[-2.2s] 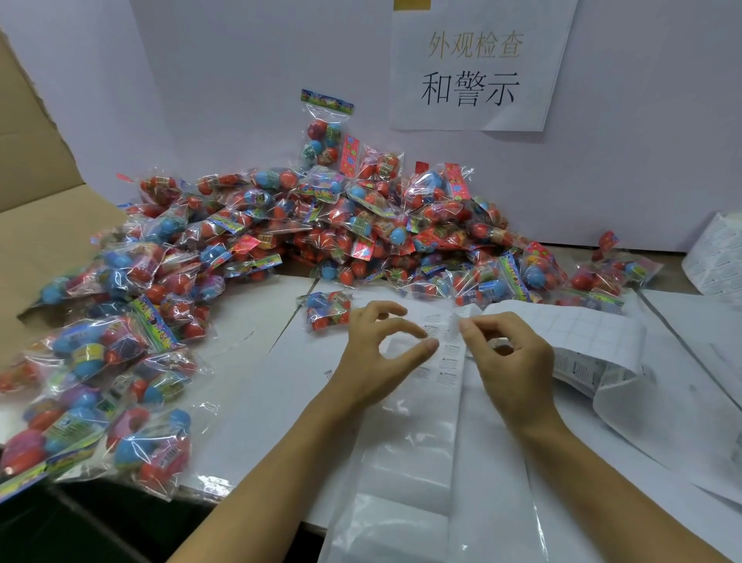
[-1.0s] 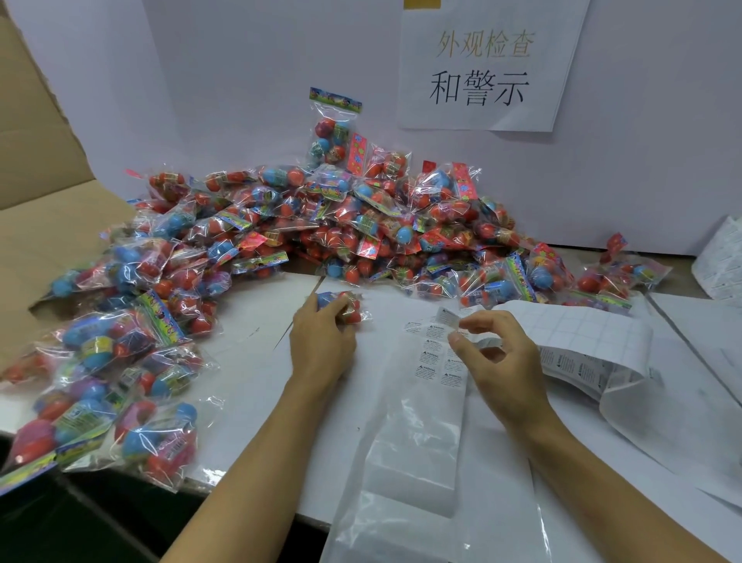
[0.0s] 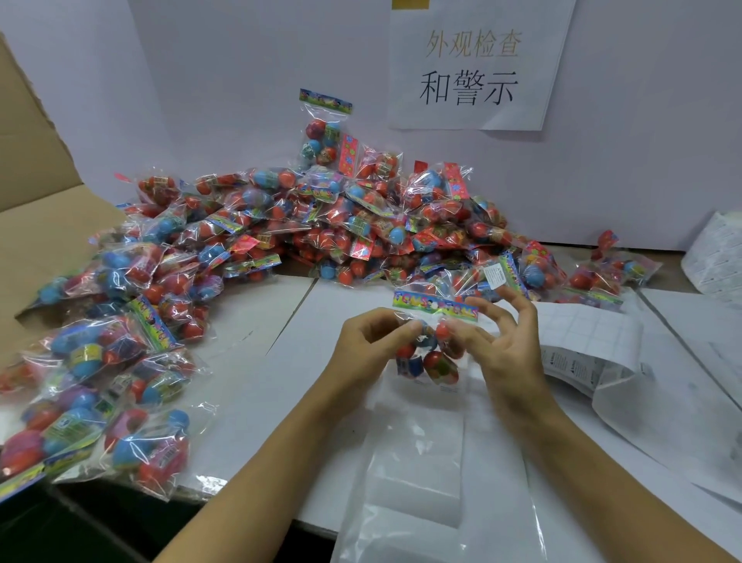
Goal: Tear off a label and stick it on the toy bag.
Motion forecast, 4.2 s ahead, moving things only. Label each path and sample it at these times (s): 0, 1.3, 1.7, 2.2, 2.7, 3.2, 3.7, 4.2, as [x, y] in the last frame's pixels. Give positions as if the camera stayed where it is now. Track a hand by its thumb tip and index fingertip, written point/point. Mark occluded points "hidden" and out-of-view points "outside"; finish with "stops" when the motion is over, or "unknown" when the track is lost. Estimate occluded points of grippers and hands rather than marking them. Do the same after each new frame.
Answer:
toy egg bag with blue-green header: [429, 339] [414, 308] stops
small white label: [495, 275] [448, 323] [431, 333] [433, 334] [434, 335] [435, 334] [433, 338] [428, 334]
left hand: [416, 322]/[421, 328] [416, 324]/[421, 311] [411, 323]/[420, 314] [426, 336]/[423, 309] [431, 338]/[424, 308] [425, 331]/[419, 307] [420, 329]/[418, 309] [428, 335]/[420, 306]
right hand: [449, 326]/[494, 283] [458, 324]/[454, 328] [444, 333]/[445, 338] [444, 333]/[447, 337] [443, 329]/[449, 334] [461, 313]/[470, 330] [447, 326]/[447, 336] [439, 330]/[443, 331]

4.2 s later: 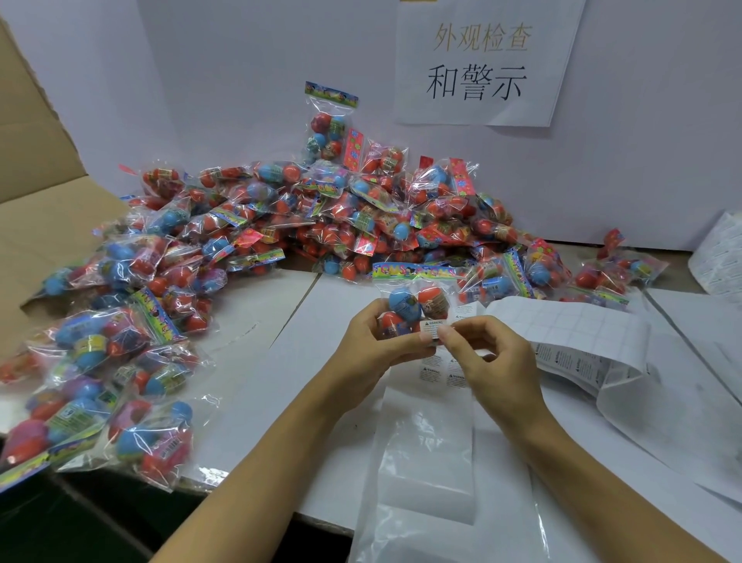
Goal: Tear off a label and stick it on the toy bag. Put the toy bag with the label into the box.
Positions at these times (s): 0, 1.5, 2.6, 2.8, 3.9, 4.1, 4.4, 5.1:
toy egg bag with red header: hidden hidden hidden hidden [438, 283] [431, 285] [438, 278] [414, 289]
left hand: [432, 331]/[424, 302] [430, 333]/[428, 307] [455, 374]/[450, 351] [457, 373]/[451, 357] [424, 301]/[437, 272] [426, 288]/[438, 275] [413, 281]/[418, 268] [394, 272]/[398, 283]
right hand: [443, 327]/[448, 328] [443, 322]/[446, 324] outside outside [425, 326]/[421, 340] [425, 326]/[422, 339] [431, 315]/[425, 329] [427, 314]/[432, 301]

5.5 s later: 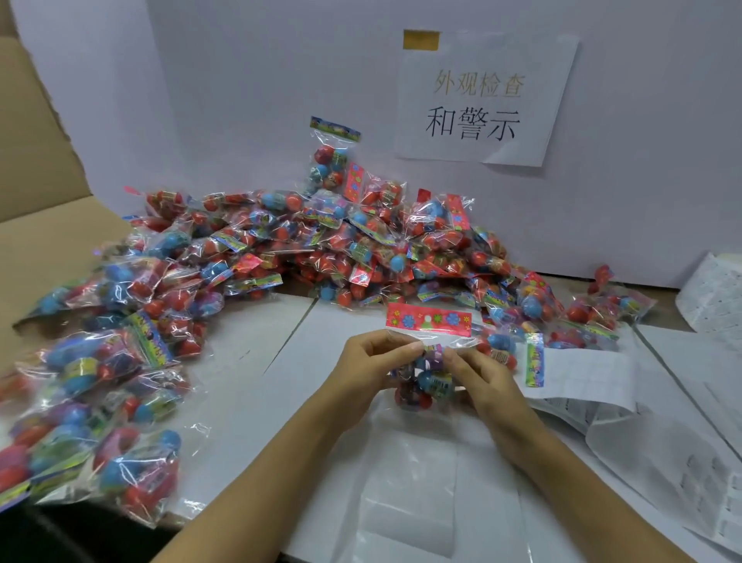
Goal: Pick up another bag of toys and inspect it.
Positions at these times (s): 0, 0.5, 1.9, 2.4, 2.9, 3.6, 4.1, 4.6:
toy egg bag with red header: [425, 360] [445, 378] [440, 348] [436, 330] [436, 329] [445, 326] stops
left hand: [427, 343]/[428, 349] [440, 355]/[444, 361] [433, 360]/[436, 349] [435, 368]/[432, 331] [434, 366]/[430, 332] [427, 356]/[438, 330] [415, 345]/[418, 335] [413, 344]/[412, 332]
right hand: [444, 350]/[430, 354] [451, 354]/[439, 363] [463, 337]/[441, 344] [442, 364]/[434, 365] [440, 369]/[435, 366] [442, 355]/[440, 344] [466, 343]/[439, 352] [466, 342]/[440, 347]

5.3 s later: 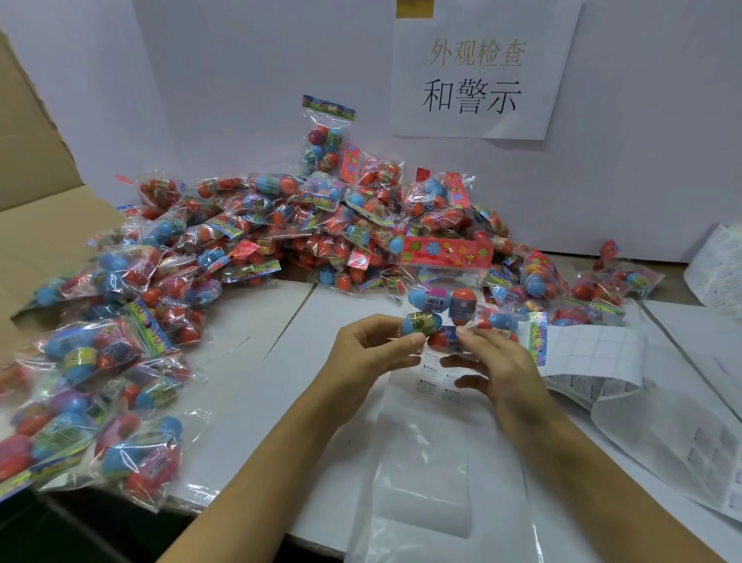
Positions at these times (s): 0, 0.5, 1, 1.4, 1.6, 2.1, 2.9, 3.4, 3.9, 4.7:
toy egg bag with red header: [443, 302] [437, 296] [438, 295] [438, 295] [436, 303] [432, 302] [440, 307] [437, 301] [436, 304] [335, 315]
left hand: [423, 336]/[426, 327] [413, 331]/[418, 324] [395, 328]/[408, 316] [407, 340]/[405, 317] [405, 338]/[403, 323] [405, 335]/[392, 320] [438, 341]/[444, 323] [424, 322]/[438, 317] [408, 316]/[436, 323] [359, 320]/[308, 299]
right hand: [457, 328]/[440, 332] [459, 329]/[449, 321] [465, 328]/[453, 324] [465, 329]/[451, 325] [460, 332]/[453, 329] [458, 330]/[462, 329] [429, 359]/[446, 359] [472, 318]/[469, 329] [471, 324]/[458, 325] [485, 340]/[470, 327]

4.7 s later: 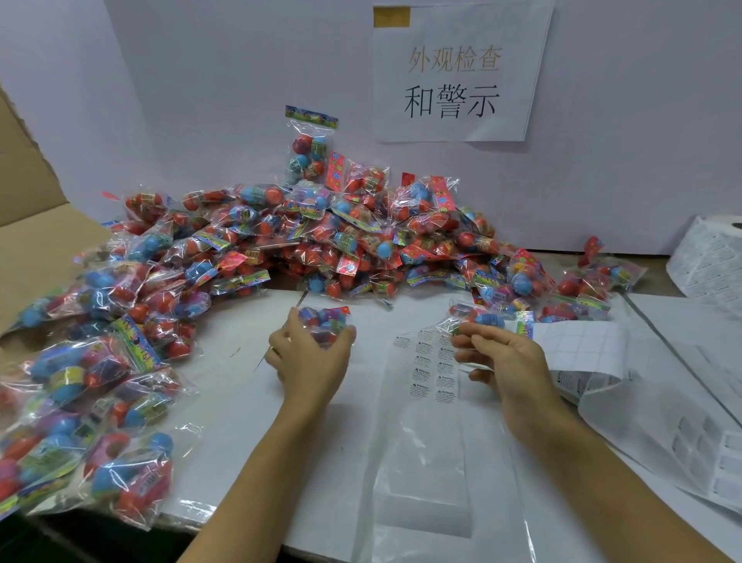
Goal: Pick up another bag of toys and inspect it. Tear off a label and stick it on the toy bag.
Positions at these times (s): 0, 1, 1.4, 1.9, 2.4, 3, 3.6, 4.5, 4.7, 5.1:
small white label: hidden hidden hidden [422, 373] [417, 377] [464, 339] [433, 350] [431, 347] [437, 342] [443, 316]
glossy label backing sheet: [423, 430] [422, 427] [418, 432] [415, 434] [419, 433] [403, 420] [429, 451] stops
left hand: [349, 326]/[297, 308] [420, 358]/[404, 362] [423, 379]/[420, 345] [425, 380]/[413, 346] [415, 386]/[408, 325] [418, 381]/[402, 310] [427, 345]/[435, 368] [419, 334]/[413, 328] [353, 340]/[343, 303] [331, 334]/[336, 308]
right hand: [474, 340]/[457, 328] [437, 345]/[441, 341] [421, 366]/[429, 363] [421, 370]/[419, 369] [417, 376]/[422, 373] [469, 330]/[467, 330] [432, 350]/[445, 328] [434, 350]/[435, 352] [440, 344]/[442, 346] [439, 339]/[445, 323]

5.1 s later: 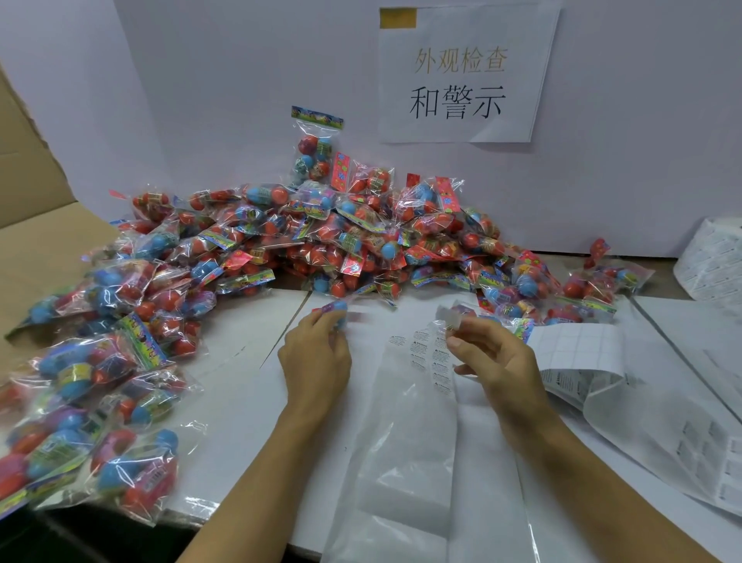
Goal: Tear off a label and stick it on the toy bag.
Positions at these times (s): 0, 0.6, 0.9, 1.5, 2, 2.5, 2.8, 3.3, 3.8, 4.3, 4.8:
toy egg bag with red header: [333, 313] [437, 334] [429, 334] [422, 327] [428, 348] [446, 353] [448, 345] [408, 312] [401, 311] [412, 320] [419, 328]
small white label: [448, 317] [501, 287] [512, 290] [503, 292] [491, 291] [520, 287] [525, 287] [495, 300] [434, 343] [481, 318] [477, 322]
left hand: [335, 334]/[341, 308] [424, 370]/[422, 307] [423, 342]/[392, 291] [392, 317]/[394, 326] [408, 340]/[403, 317] [437, 365]/[429, 336] [446, 388]/[440, 347] [418, 352]/[417, 325] [406, 345]/[408, 319] [429, 356]/[426, 326] [432, 372]/[423, 331]
right hand: [444, 340]/[450, 324] [450, 337]/[509, 290] [461, 341]/[509, 293] [455, 343]/[493, 296] [446, 336]/[486, 293] [452, 339]/[511, 289] [459, 334]/[518, 292] [494, 315]/[495, 305] [440, 346]/[442, 351] [441, 344]/[471, 315] [435, 351]/[464, 319]

